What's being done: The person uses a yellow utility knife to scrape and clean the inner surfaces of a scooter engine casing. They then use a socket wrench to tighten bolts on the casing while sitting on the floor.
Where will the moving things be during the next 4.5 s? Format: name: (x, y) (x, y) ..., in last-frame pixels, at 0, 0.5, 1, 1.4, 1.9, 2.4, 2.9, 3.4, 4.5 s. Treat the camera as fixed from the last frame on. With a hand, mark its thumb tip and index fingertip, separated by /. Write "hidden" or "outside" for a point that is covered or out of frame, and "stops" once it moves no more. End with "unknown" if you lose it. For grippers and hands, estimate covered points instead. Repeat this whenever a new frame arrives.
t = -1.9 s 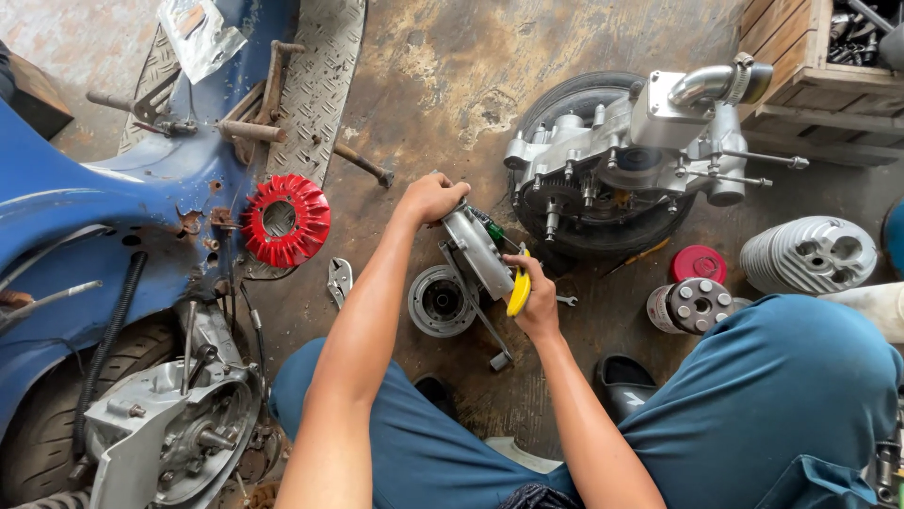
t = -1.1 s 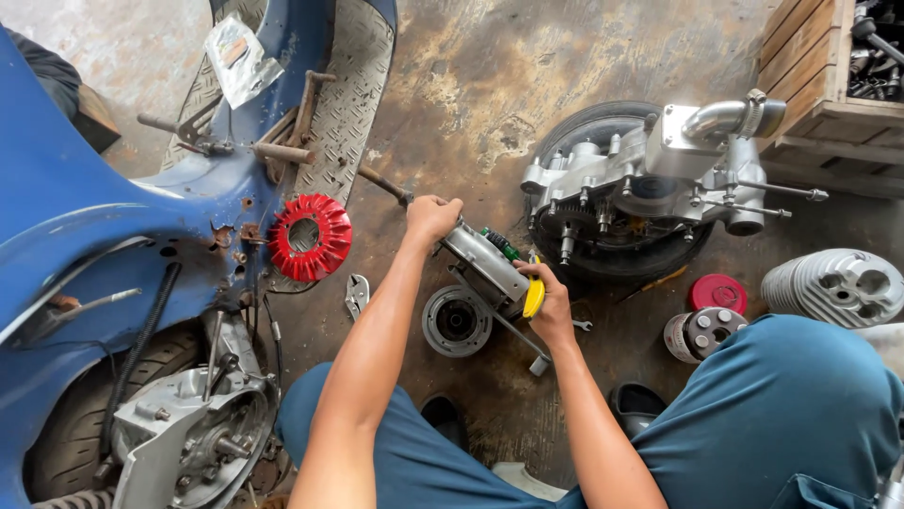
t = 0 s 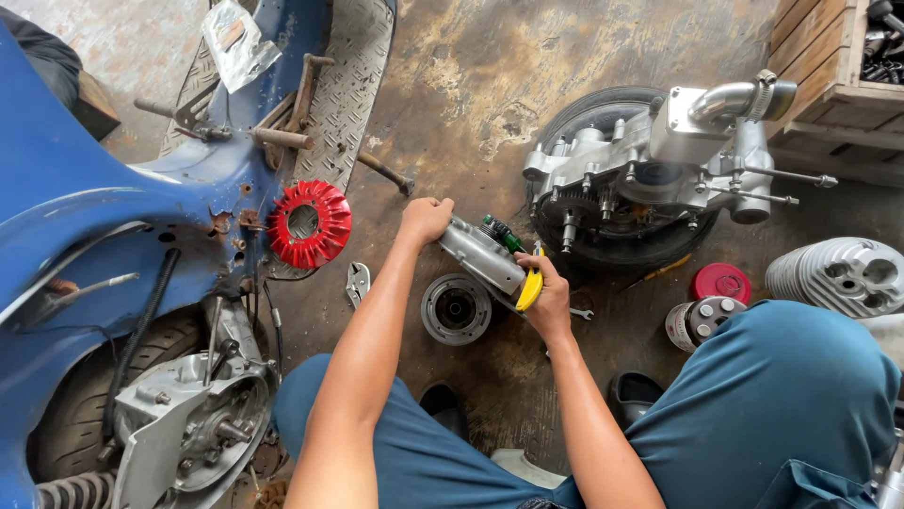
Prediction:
silver engine casing half: (482, 259) (480, 258) (478, 235) stops
yellow utility knife: (530, 288) (529, 299) (580, 317) (521, 315) (439, 250) (431, 243) stops
left hand: (450, 208)/(448, 219) (453, 195)/(443, 216) (412, 175)/(410, 180) (396, 258)/(409, 259) (425, 252)/(423, 248) (435, 248)/(434, 244) (447, 255)/(445, 250) (445, 257)/(444, 250) (416, 229)/(422, 233)
right hand: (519, 276)/(519, 264) (517, 294)/(518, 271) (568, 282)/(576, 270) (509, 269)/(518, 254) (435, 237)/(446, 217) (433, 233)/(441, 221) (435, 232)/(442, 221) stops

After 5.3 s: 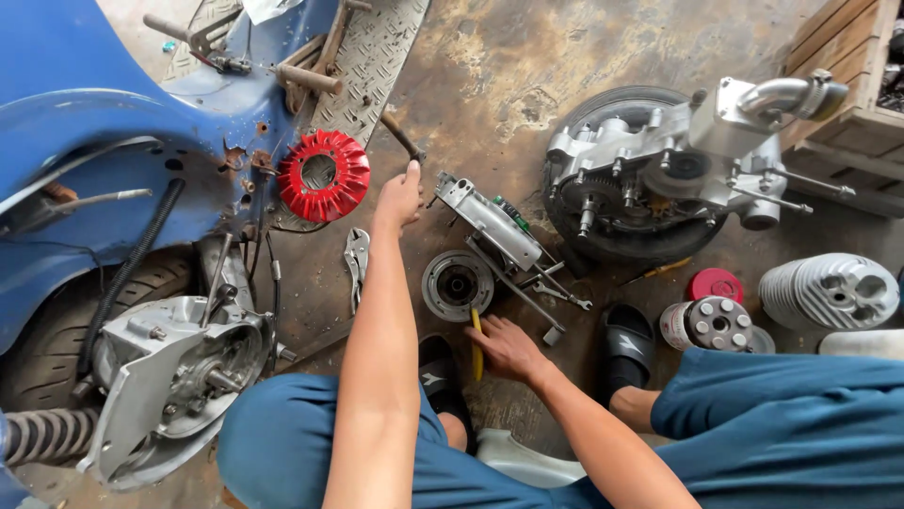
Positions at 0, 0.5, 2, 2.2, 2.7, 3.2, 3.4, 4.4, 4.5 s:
silver engine casing half: (489, 225) (489, 225) (490, 231) (494, 231) (498, 236) (488, 242) (486, 244) (478, 240) (476, 239)
yellow utility knife: (477, 348) (495, 357) (482, 356) stops
round gray metal plate: (458, 286) (458, 286) (444, 291) (417, 287) (417, 284) (427, 293) stops
left hand: (416, 166)/(420, 183) (454, 180)/(433, 183) (477, 194)/(454, 170) (473, 193)/(455, 170) (469, 194)/(456, 175) (459, 194)/(456, 192) (444, 174)/(448, 187) (494, 217)/(471, 211) (494, 211)/(473, 205)
right hand: (483, 340)/(466, 331) (504, 352)/(488, 339) (431, 320)/(437, 324) (415, 309)/(417, 313) (415, 310)/(419, 312) (408, 318)/(409, 317) (448, 299)/(457, 314) (518, 232)/(519, 241) (516, 235)/(517, 244)

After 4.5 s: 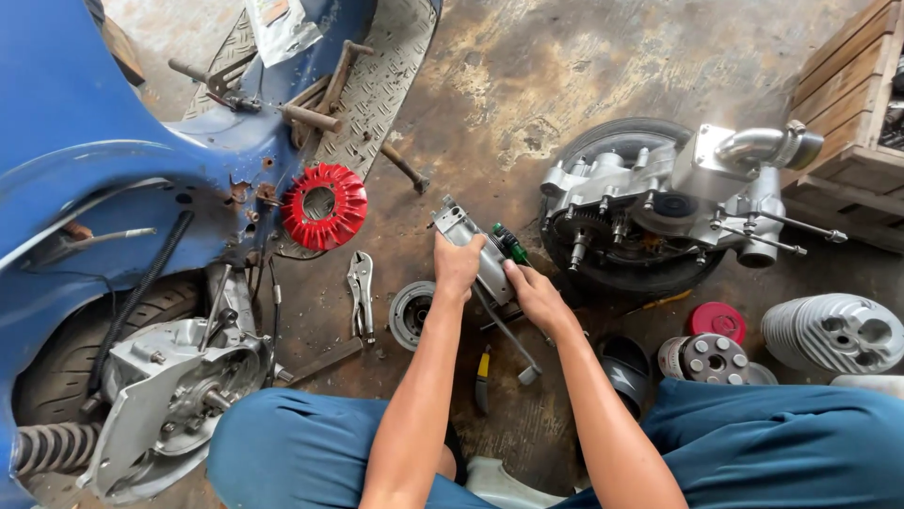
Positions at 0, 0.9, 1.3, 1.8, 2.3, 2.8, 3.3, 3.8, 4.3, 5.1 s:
silver engine casing half: (480, 257) (476, 246) (477, 245) (483, 245) (484, 244) (484, 244) (477, 243) (479, 246) (469, 249) (456, 247)
left hand: (486, 237)/(466, 230) (481, 230)/(466, 225) (487, 231)/(469, 221) (489, 224)/(460, 216) (486, 217)/(451, 208) (455, 204)/(435, 194) (441, 201)/(433, 191) (482, 220)/(444, 209) (464, 234)/(450, 208) (422, 204)/(414, 209)
right hand: (504, 262)/(510, 269) (491, 263)/(500, 265) (493, 266)/(501, 268) (538, 277)/(532, 274) (516, 301)/(515, 305) (551, 302)/(545, 301) (535, 289)/(527, 286) (508, 289)/(511, 282) (486, 308)/(487, 292) (462, 315)/(476, 297)

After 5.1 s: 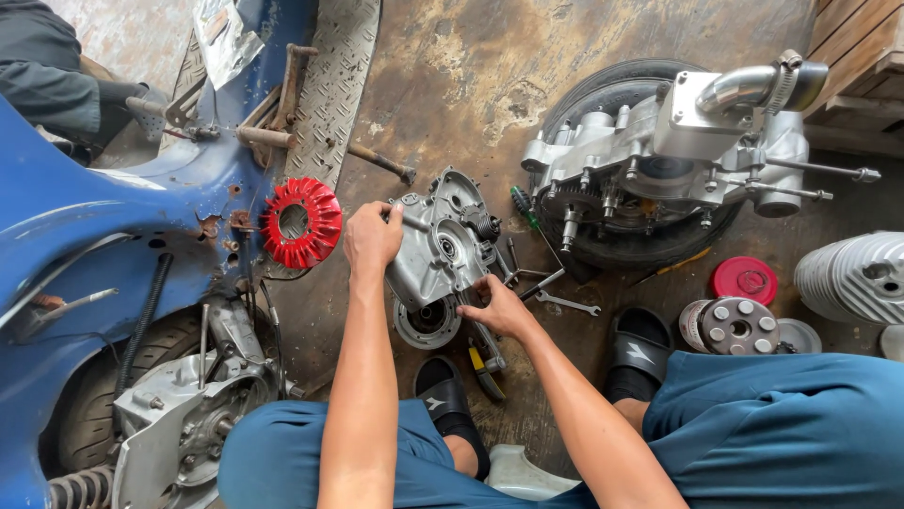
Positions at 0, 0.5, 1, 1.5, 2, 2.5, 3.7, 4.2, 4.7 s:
left hand: (396, 209)/(392, 214) (391, 208)/(397, 208) (391, 209)/(393, 212) (392, 218)/(392, 214) (400, 221)/(395, 215) (410, 212)/(387, 199) (386, 235)/(380, 234) (387, 228)/(389, 233) (389, 225)/(378, 229)
right hand: (459, 313)/(474, 290) (462, 315)/(475, 295) (459, 319)/(472, 298) (459, 319)/(472, 300) (459, 319)/(470, 299) (459, 308)/(480, 302) (464, 313)/(483, 306) (461, 318)/(481, 311) (462, 310)/(488, 297)

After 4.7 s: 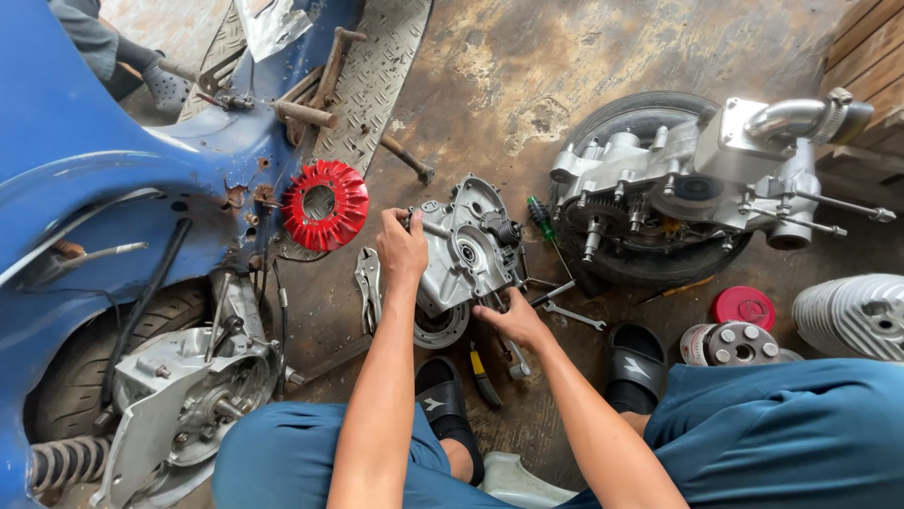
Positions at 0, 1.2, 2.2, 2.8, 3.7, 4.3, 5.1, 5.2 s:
left hand: (417, 214)/(405, 217) (410, 217)/(414, 213) (417, 219)/(421, 222) (428, 224)/(416, 227) (456, 212)/(445, 219) (461, 214)/(444, 211) (434, 211)/(438, 212) (437, 211)/(443, 210)
right hand: (476, 307)/(499, 298) (510, 278)/(516, 275) (506, 287)/(517, 283) (506, 287)/(518, 283) (521, 282)/(530, 280) stops

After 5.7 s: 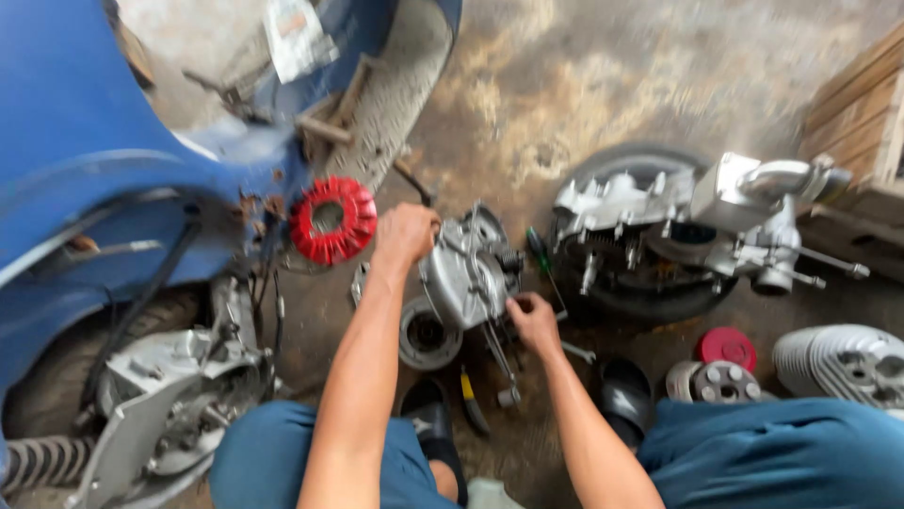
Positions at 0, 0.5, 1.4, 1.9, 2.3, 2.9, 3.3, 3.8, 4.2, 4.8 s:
silver engine casing half: (468, 274) (472, 263) (477, 274) (477, 280) (476, 278) (477, 273) (477, 269) (482, 265) stops
left hand: (434, 228)/(436, 228) (454, 234)/(440, 217) (459, 243)/(446, 228) (462, 247)/(448, 232) (461, 245)/(448, 230) (456, 242)/(442, 234) (457, 236)/(442, 230) (470, 244)/(449, 225) (467, 238)/(457, 220) (473, 236)/(468, 221)
right hand: (510, 302)/(515, 301) (551, 312)/(549, 309) (517, 315)/(518, 320) (525, 317)/(525, 309) (530, 326)/(532, 318) (537, 325)/(544, 320) (548, 320)/(558, 322) (541, 312)/(546, 314) (537, 305)/(533, 310) (530, 304)/(526, 307)

